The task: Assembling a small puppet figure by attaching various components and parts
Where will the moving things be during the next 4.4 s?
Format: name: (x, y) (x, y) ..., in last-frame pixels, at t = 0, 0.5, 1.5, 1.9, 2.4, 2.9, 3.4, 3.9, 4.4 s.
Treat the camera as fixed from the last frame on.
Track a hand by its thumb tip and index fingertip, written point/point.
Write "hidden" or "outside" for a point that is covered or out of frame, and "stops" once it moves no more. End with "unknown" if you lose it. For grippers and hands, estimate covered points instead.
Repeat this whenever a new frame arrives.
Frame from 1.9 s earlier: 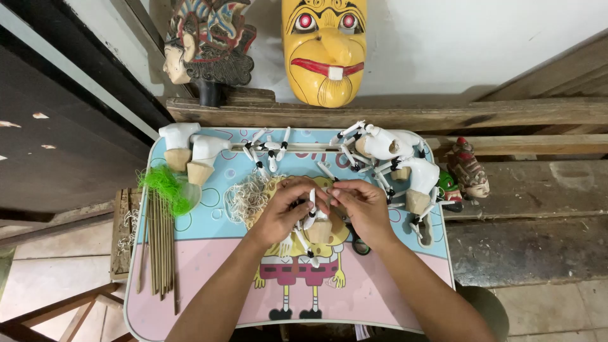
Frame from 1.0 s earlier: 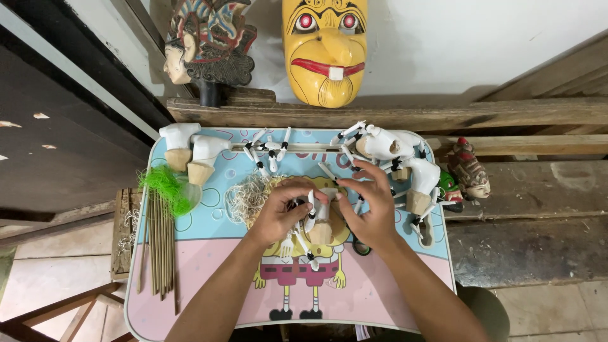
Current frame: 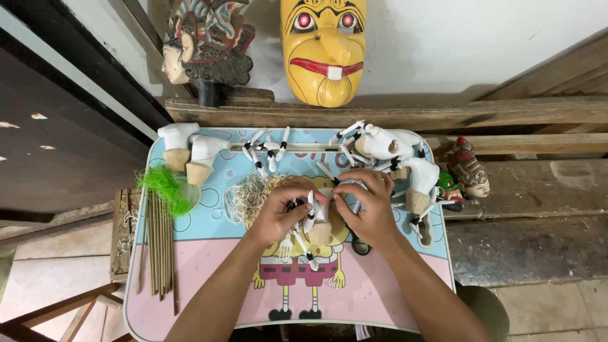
left hand: (317, 208)/(321, 202) (317, 206)/(322, 202) (318, 203)/(322, 197) (322, 205)/(327, 188) (325, 205)/(329, 189) stops

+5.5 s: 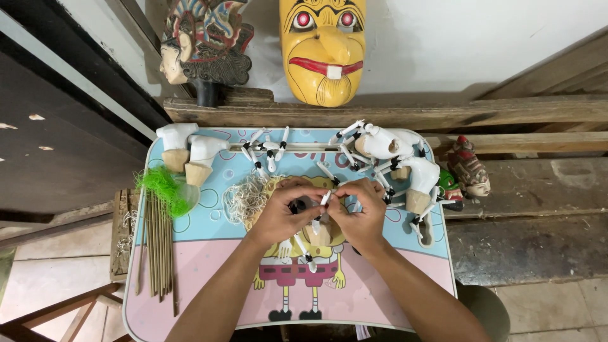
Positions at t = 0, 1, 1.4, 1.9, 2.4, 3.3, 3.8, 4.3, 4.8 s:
white jointed puppet arm with hand: (321, 207) (321, 206) (323, 203) (322, 201) (322, 198) (350, 199) (361, 199) (358, 205) (357, 211)
left hand: (327, 209)/(330, 191) (326, 208)/(329, 191) (328, 211)/(328, 186) (321, 197)/(320, 191) (318, 193)/(317, 190) (319, 196)/(321, 186) (318, 196)/(320, 192) (315, 196)/(320, 193) (313, 197)/(319, 193)
right hand: (333, 193)/(335, 196) (329, 196)/(331, 188) (324, 200)/(325, 192) (320, 202)/(322, 192) (320, 202)/(320, 194) (360, 186)/(358, 174) (368, 190)/(360, 180) (367, 207)/(355, 198) (361, 213)/(352, 204)

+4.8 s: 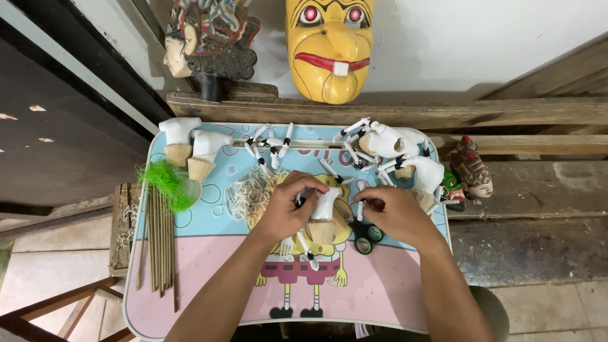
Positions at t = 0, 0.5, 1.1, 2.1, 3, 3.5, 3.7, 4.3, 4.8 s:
white jointed puppet arm with hand: (361, 210) (344, 210) (338, 216) (343, 211) (340, 212) (341, 223) hidden hidden hidden
white puppet arm with black bands: (299, 199) (302, 203) (303, 199) (305, 196) (304, 206) (302, 205) (302, 204) (311, 198) (320, 201)
left hand: (317, 194)/(324, 191) (336, 209)/(334, 193) (328, 196)/(331, 181) (322, 194)/(317, 183) (329, 199)/(331, 197) (330, 199)/(331, 197) (332, 199)/(333, 195) (320, 196)/(326, 188) (327, 197)/(333, 196)
right hand: (365, 211)/(356, 202) (347, 210)/(338, 193) (342, 203)/(336, 192) (347, 201)/(345, 187) (340, 205)/(334, 196) (336, 203)/(334, 197) (339, 199)/(334, 197) (343, 195)/(343, 195) (339, 199)/(342, 200)

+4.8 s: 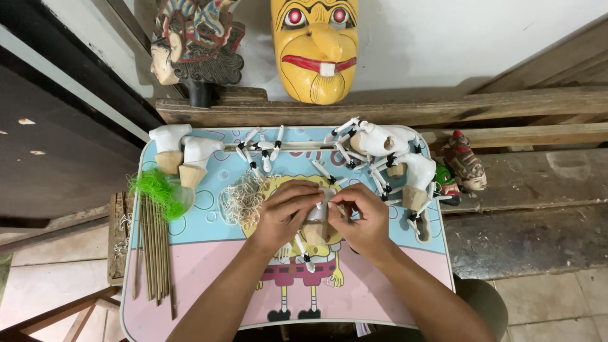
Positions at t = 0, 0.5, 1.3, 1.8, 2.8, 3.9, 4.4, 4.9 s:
white jointed puppet arm with hand: hidden hidden hidden hidden (355, 201) (346, 253) stops
white puppet arm with black bands: (310, 204) (309, 204) (287, 196) (284, 193) (291, 188) (299, 208) stops
left hand: (317, 199)/(323, 199) (315, 197)/(324, 194) (296, 186)/(303, 163) (281, 198)/(291, 205) (277, 229)/(269, 239) (324, 210)/(328, 189) (326, 201)/(328, 198) (322, 203)/(324, 198)
right hand: (329, 201)/(333, 202) (329, 202)/(331, 204) (338, 192)/(337, 192) (338, 191)/(338, 191) (341, 190)/(340, 189) (337, 195)/(335, 193) (330, 201)/(329, 199) (336, 199)/(337, 182)

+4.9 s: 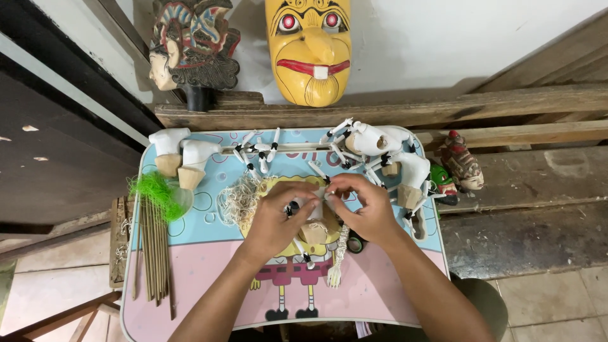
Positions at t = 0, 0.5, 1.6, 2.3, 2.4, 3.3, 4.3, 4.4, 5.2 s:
white jointed puppet arm with hand: (340, 249) (340, 249) (338, 255) (340, 247) (340, 245) (334, 228) stops
white puppet arm with black bands: (292, 207) hidden (277, 184) (279, 188) stops
left hand: (315, 201)/(317, 196) (322, 213)/(325, 209) (279, 183)/(280, 188) (281, 188)/(282, 193) (284, 191)/(282, 195) (288, 196)/(287, 197) stops
right hand: (329, 197)/(329, 180) (328, 204)/(329, 185) (322, 232)/(324, 226) (328, 220)/(316, 211) (328, 209)/(322, 202) (340, 190)/(339, 180) (334, 190)/(336, 184) (331, 191)/(331, 183) (341, 185)/(333, 163)

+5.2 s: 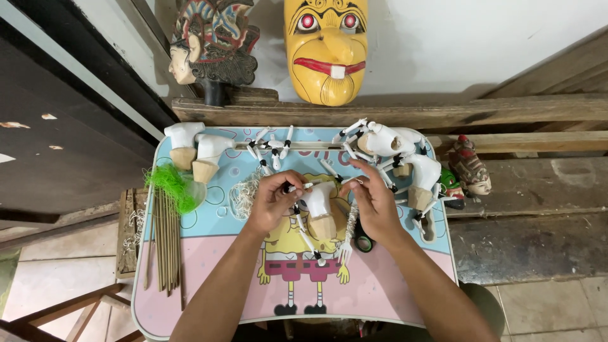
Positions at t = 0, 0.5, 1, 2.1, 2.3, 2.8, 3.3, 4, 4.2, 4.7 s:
right hand: (355, 183)/(348, 162) (353, 181)/(351, 180) (360, 184)/(355, 162) (359, 187)/(352, 158) (359, 185)/(348, 161) (353, 186)/(352, 174) (336, 197)/(338, 190) (352, 190)/(358, 185) (361, 184)/(358, 177) (360, 181)/(357, 175)

